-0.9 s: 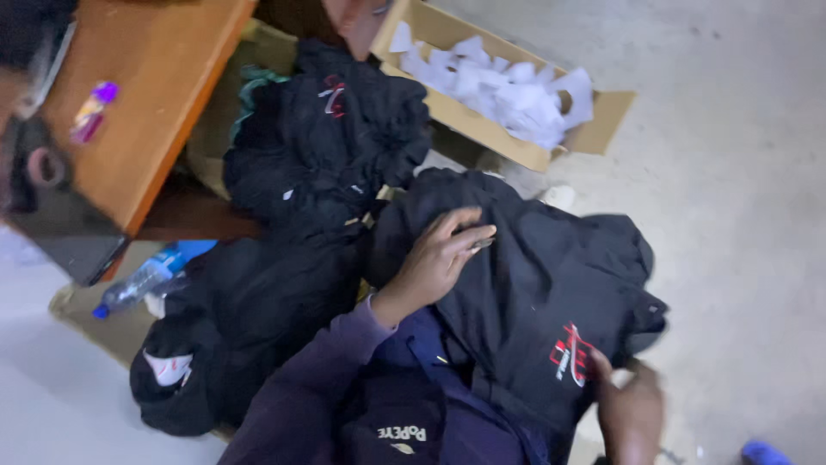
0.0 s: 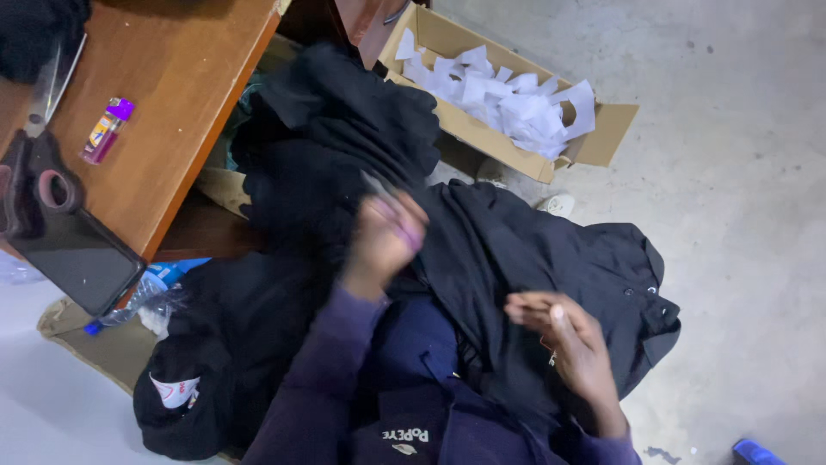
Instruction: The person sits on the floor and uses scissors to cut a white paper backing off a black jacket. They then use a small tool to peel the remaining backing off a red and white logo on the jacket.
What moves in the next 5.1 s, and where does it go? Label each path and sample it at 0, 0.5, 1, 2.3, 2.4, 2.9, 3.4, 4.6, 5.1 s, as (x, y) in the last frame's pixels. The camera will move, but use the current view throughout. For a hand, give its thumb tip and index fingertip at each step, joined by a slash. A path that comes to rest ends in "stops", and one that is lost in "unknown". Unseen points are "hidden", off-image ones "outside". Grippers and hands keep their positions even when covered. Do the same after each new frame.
black shirt with red and white logo: (529, 284) (553, 299) (548, 295) (546, 300) (545, 300) (544, 310) (527, 301) (513, 298) (516, 297)
small purple thread snips: (391, 209) (467, 300) (400, 253) (539, 414) (541, 436) (499, 406) (532, 394) (536, 311) (541, 301)
left hand: (411, 232)/(417, 224) (490, 344)/(503, 318) (415, 254)/(407, 262) (551, 427)/(553, 428) (555, 438)/(560, 430) (497, 390)/(495, 389) (537, 418)/(527, 424) (528, 321)/(540, 316) (535, 316)/(544, 304)
right hand: (557, 314)/(525, 309) (562, 348)/(586, 341) (522, 360)/(528, 355) (581, 361)/(601, 321) (634, 351)/(636, 329) (631, 332)/(638, 292) (567, 360)/(567, 313) (562, 381)/(552, 353) (568, 387)/(556, 358)

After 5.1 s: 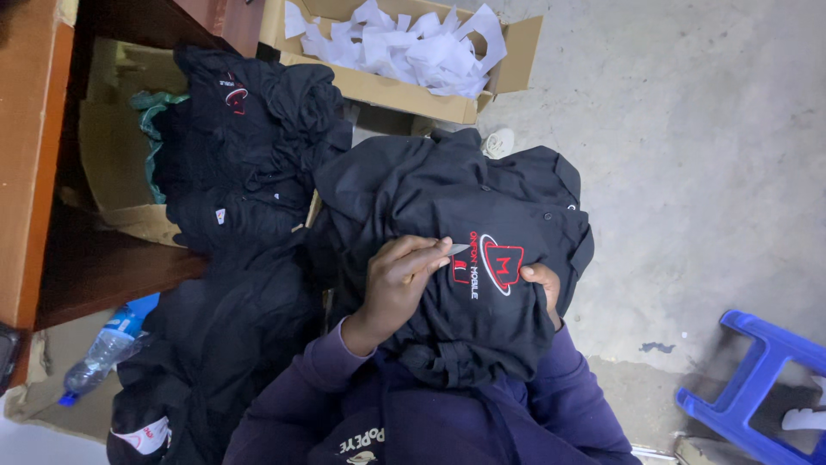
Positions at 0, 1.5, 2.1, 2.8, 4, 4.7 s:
small purple thread snips: (449, 251) (452, 268) (454, 275) (450, 274) stops
left hand: (449, 267)/(452, 253) (455, 279)/(459, 269) (457, 291)/(461, 269) (457, 290)/(459, 266) (457, 290)/(460, 268) (453, 285)/(454, 268)
right hand: (526, 318)/(511, 294) (500, 288)/(477, 262) (511, 303)/(498, 272) (515, 304)/(510, 278) (511, 304)/(507, 277) (504, 322)/(495, 287)

